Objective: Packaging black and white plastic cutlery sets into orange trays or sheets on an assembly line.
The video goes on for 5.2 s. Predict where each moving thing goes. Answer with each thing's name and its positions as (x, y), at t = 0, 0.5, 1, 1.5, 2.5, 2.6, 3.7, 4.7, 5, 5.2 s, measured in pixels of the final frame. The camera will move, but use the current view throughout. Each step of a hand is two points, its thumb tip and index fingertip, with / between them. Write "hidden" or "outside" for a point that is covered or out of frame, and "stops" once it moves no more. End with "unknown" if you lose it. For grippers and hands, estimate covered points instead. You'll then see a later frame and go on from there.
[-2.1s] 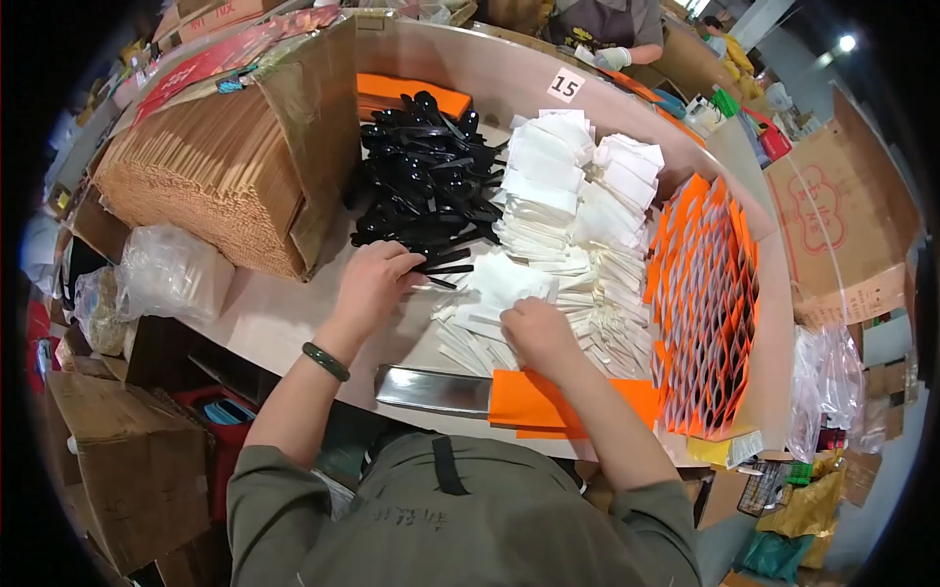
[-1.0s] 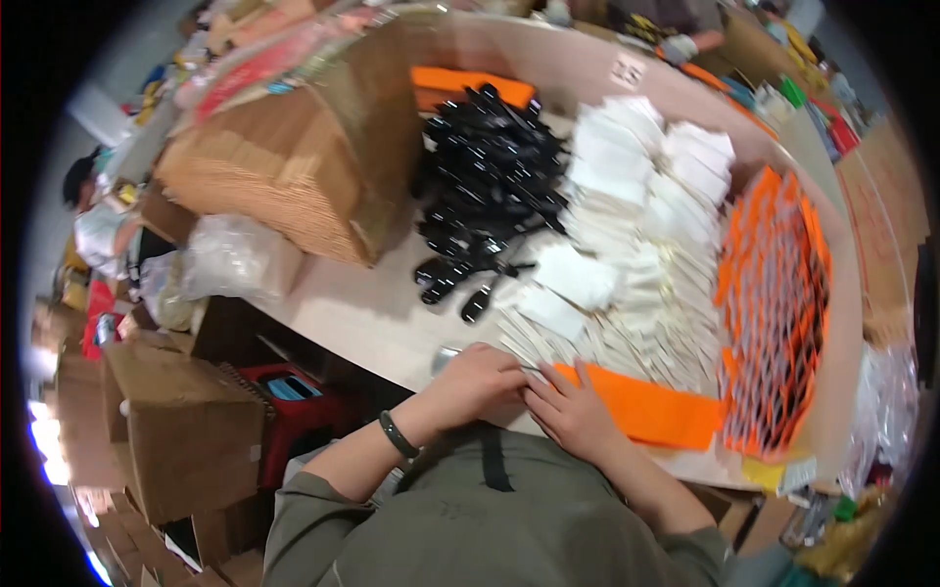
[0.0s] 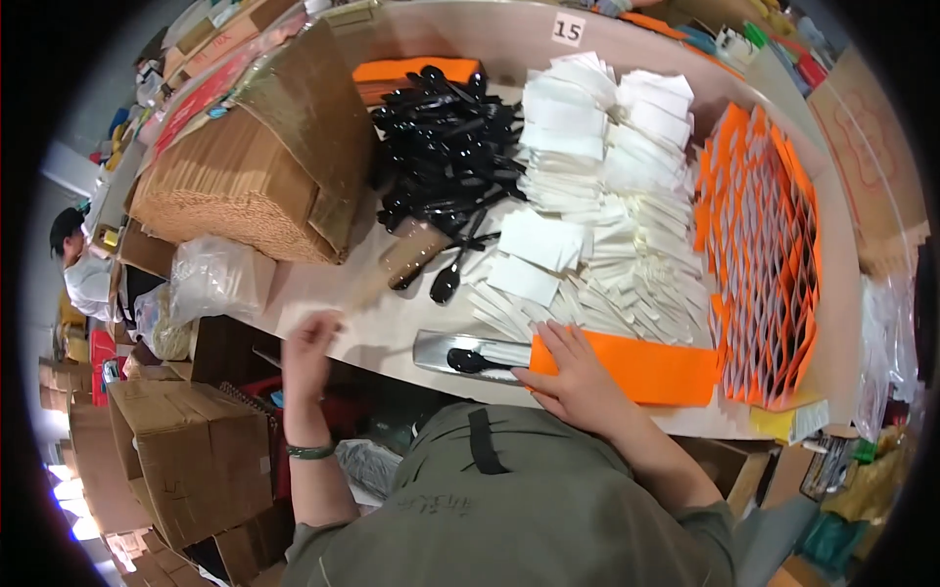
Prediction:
metal loading scoop: (473, 357) (491, 354) (497, 378) (613, 393) (509, 364) (506, 362) (500, 358) stops
black plastic spoon: (452, 271) (452, 271) (452, 271) (452, 271) (452, 271) (452, 271) (441, 270) (477, 298) (478, 325) (497, 355)
white paper napkin: (523, 280) (523, 280) (523, 280) (523, 280) (523, 280) (523, 280) (506, 300) (485, 333) (488, 334) (521, 346)
pair of wooden chopsticks: (385, 273) (487, 335) hidden hidden hidden hidden hidden hidden hidden hidden
orange paper sleeve: (629, 368) (615, 374) (520, 376) hidden hidden hidden hidden hidden hidden hidden
orange paper sleeve: hidden hidden (642, 374) (661, 372) (633, 370) stops
left hand: (330, 319)/(336, 319) (475, 344)/(450, 325) (463, 368)/(481, 339) (555, 427)/(564, 391) (484, 363)/(487, 323) (472, 349)/(471, 316) (438, 293)/(439, 281) (483, 313)/(470, 304) (458, 330)/(456, 328) (474, 351)/(475, 349)
right hand: (537, 390)/(522, 370) (527, 395)/(528, 363) (504, 400)/(489, 376) (598, 410)/(604, 366) (614, 329)/(625, 324) (619, 328)/(630, 322) (535, 321)/(548, 313) (508, 375)/(508, 362) (512, 340)/(522, 332) (505, 320)/(516, 305)

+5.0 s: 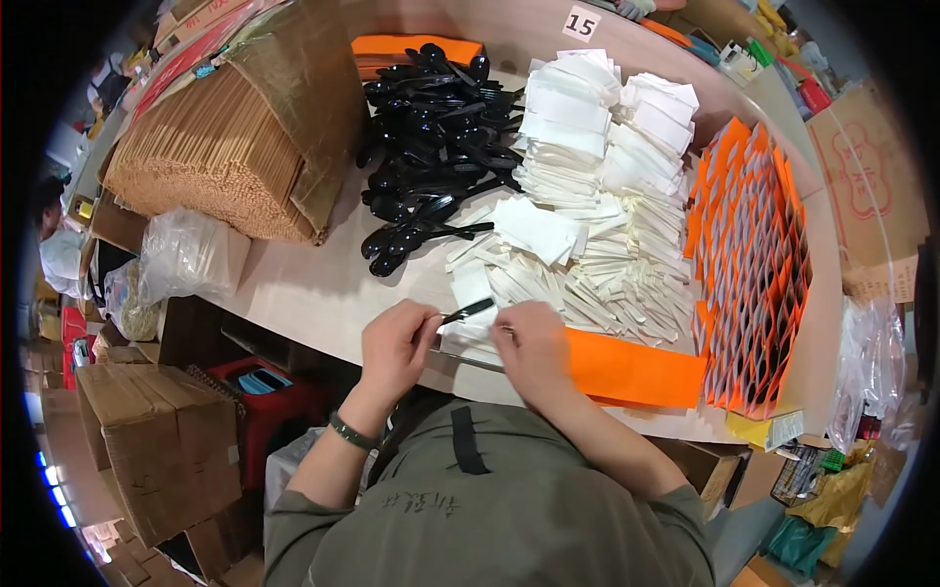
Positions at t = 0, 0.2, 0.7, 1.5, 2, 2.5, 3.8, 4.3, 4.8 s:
metal loading scoop: (467, 349) (467, 349) (467, 349) (467, 349) (467, 349) (460, 328) (486, 334) (492, 360) (484, 347)
black plastic spoon: (458, 314) (479, 346) (482, 346) (484, 346) (484, 346) hidden hidden hidden hidden
white paper napkin: (473, 326) (510, 341) (510, 341) (510, 341) (510, 341) hidden hidden hidden hidden
pair of wooden chopsticks: hidden hidden hidden (186, 128) (468, 333) hidden hidden hidden hidden
orange paper sleeve: hidden hidden hidden hidden hidden hidden (634, 361) (648, 346) (624, 369)
left hand: (434, 317)/(433, 316) (451, 341)/(452, 338) (461, 332)/(462, 321) (159, 171)/(165, 167) (424, 331)/(422, 319) (507, 377)/(506, 336) (443, 376)/(441, 334) (469, 384)/(483, 329) (405, 279)/(408, 258)
right hand: (491, 330)/(502, 322) (483, 309)/(496, 293) (515, 388)/(504, 361) (537, 385)/(522, 363) (521, 389)/(506, 359) (518, 383)/(525, 355) (530, 363)/(552, 368) (526, 316)/(532, 309) (577, 280)/(581, 281)

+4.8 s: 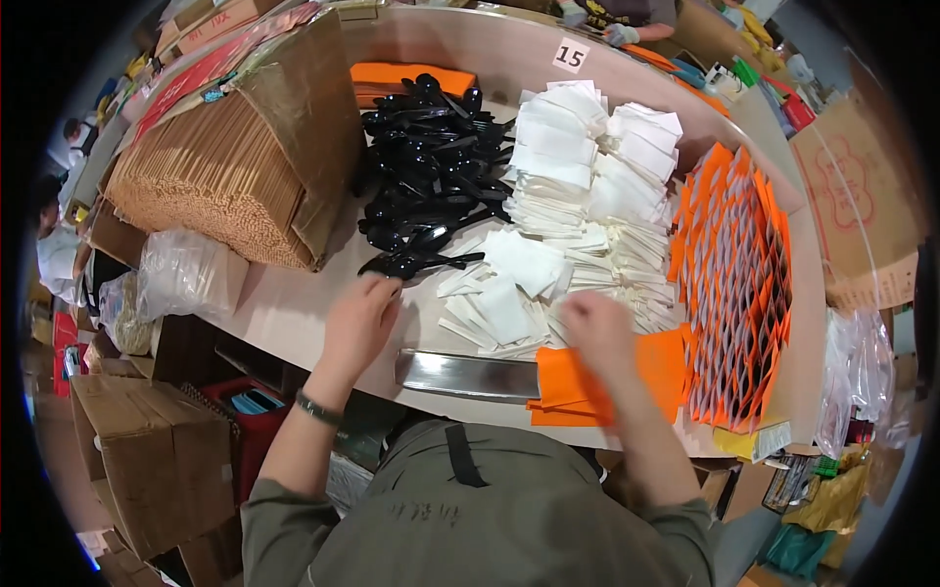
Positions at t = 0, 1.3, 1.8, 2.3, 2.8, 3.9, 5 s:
metal loading scoop: (467, 376) (467, 376) (429, 317) (422, 338) (424, 344) (469, 367) (469, 367)
black plastic spoon: hidden (471, 363) (503, 359) (498, 378) hidden (473, 369) (473, 369)
pair of wooden chopsticks: hidden hidden hidden hidden hidden (209, 148) (468, 361)
orange paper sleeve: (605, 376) (605, 376) (605, 376) (605, 376) (605, 376) (605, 376) (605, 395)
left hand: (400, 309)/(402, 289) (457, 363)/(450, 362) (484, 364)/(486, 354) (475, 371)/(503, 361) (477, 373)/(506, 364) (205, 172)/(204, 168) (440, 359)/(433, 341)
right hand: (564, 309)/(568, 310) (531, 405)/(556, 384) (583, 276)/(611, 264) (638, 210)/(647, 238) (699, 184)/(679, 238) (494, 406)/(493, 377) (506, 409)/(496, 379)

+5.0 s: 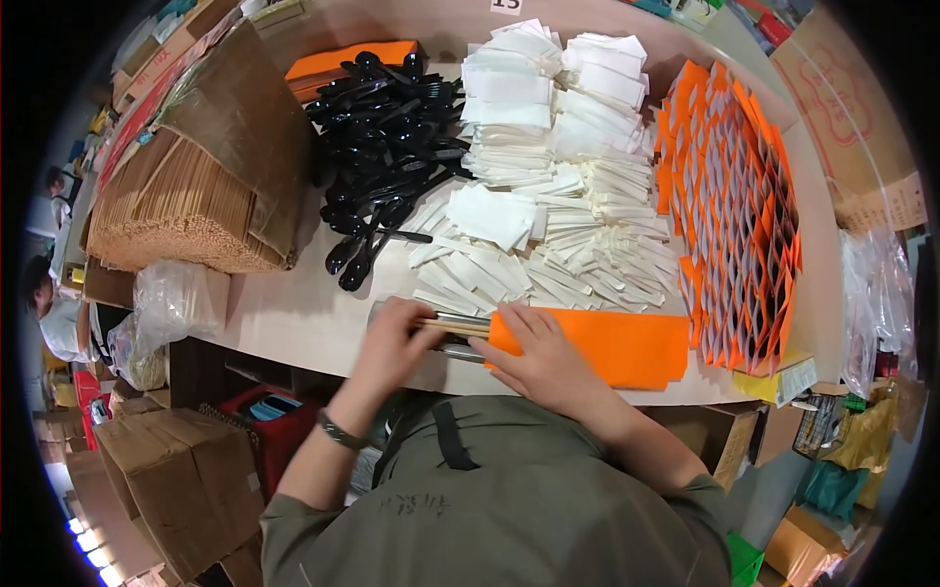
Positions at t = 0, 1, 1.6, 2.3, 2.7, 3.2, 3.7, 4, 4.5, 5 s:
metal loading scoop: (452, 336) (449, 224) (476, 324) (408, 346) stops
black plastic spoon: hidden hidden hidden hidden (374, 254) (422, 315) (392, 301) (383, 301) (385, 300) (365, 307)
orange paper sleeve: (595, 346) (820, 242) hidden hidden hidden hidden hidden hidden hidden hidden
orange paper sleeve: hidden (626, 343) (614, 340) (573, 345) stops
left hand: (426, 330)/(416, 313) (420, 294)/(404, 269) (444, 377)/(432, 339) (396, 311)/(387, 274) (375, 240)/(371, 226) (410, 337)/(408, 321) (386, 320)/(383, 310) (378, 321)/(373, 309) (379, 320)/(375, 310) (364, 327)/(358, 315)
right hand: (501, 372)/(484, 342) (695, 207)/(700, 187) (517, 350)/(542, 352) (521, 272)/(533, 257) (525, 273)/(541, 272) (550, 282)/(555, 273) (556, 291)/(566, 281) (566, 281)/(578, 280) (516, 227)/(525, 221) (515, 202)/(518, 200)

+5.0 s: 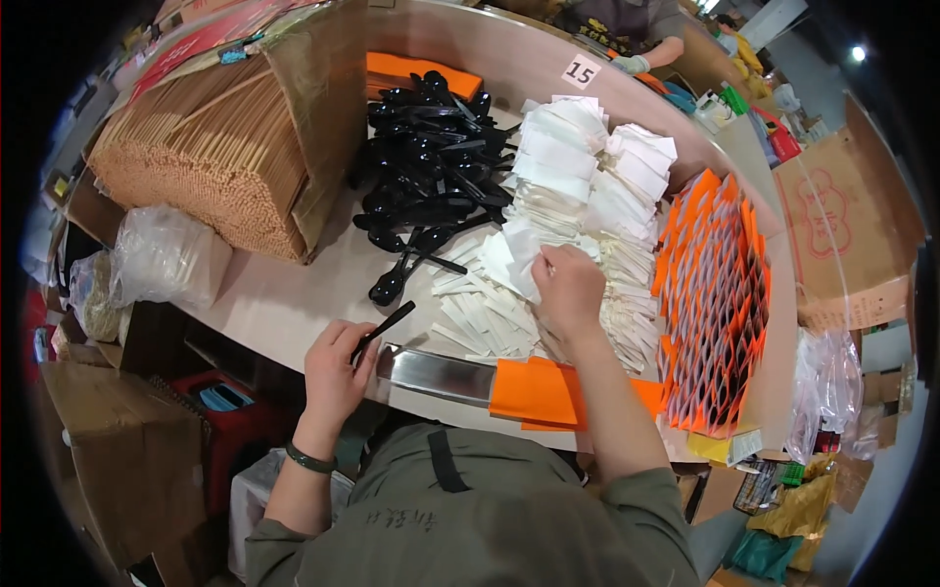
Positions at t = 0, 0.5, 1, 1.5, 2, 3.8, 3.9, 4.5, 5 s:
metal loading scoop: (438, 376) (438, 376) (438, 376) (438, 376) (438, 376) (519, 354) (568, 399) (460, 395) hidden
black plastic spoon: (382, 326) (381, 352) (412, 357) (442, 361) (442, 361) hidden hidden hidden hidden
white paper napkin: (514, 260) (422, 352) (444, 356) (466, 361) (466, 361) hidden hidden hidden hidden
left hand: (373, 344)/(372, 332) (377, 367)/(374, 352) (445, 355)/(445, 347) (225, 129)/(228, 126) (238, 128)/(235, 119) (470, 421)/(474, 388) (508, 451)/(522, 414) (406, 420)/(413, 364) (385, 375)/(373, 321)
right hand: (542, 261)/(543, 260) (443, 374)/(446, 365) (480, 396)/(476, 363) (482, 407)/(476, 377) (490, 410)/(479, 383) (638, 376)/(651, 352) (559, 439)/(557, 410) (499, 388)/(498, 384) (773, 275)/(773, 274)

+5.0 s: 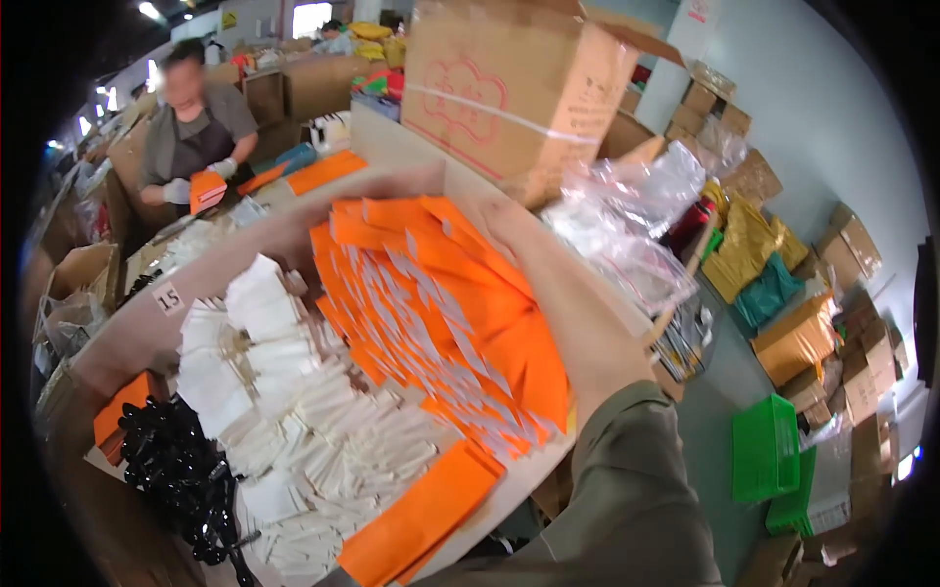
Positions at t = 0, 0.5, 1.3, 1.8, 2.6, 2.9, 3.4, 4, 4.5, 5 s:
black plastic spoon: hidden hidden hidden hidden (236, 541) (228, 542) (281, 566) outside stops
white paper napkin: hidden hidden hidden hidden (269, 495) (273, 492) outside (330, 582) stops
stack of filled orange sleeves: (441, 316) (430, 315) (427, 303) (422, 323) stops
left hand: outside outside (342, 386)/(306, 333) outside/(297, 576) (240, 559)/(235, 551) (225, 542)/(221, 537) (288, 585)/(282, 578) (120, 560)/(117, 560) unknown
right hand: (478, 204)/(480, 200) (427, 218)/(438, 228) (434, 230)/(446, 214) (420, 159)/(425, 157) (308, 482)/(306, 476) (309, 495)/(311, 491) (348, 576)/(341, 566) (387, 565)/(363, 559) (393, 564)/(369, 560) (392, 573)/(362, 573)

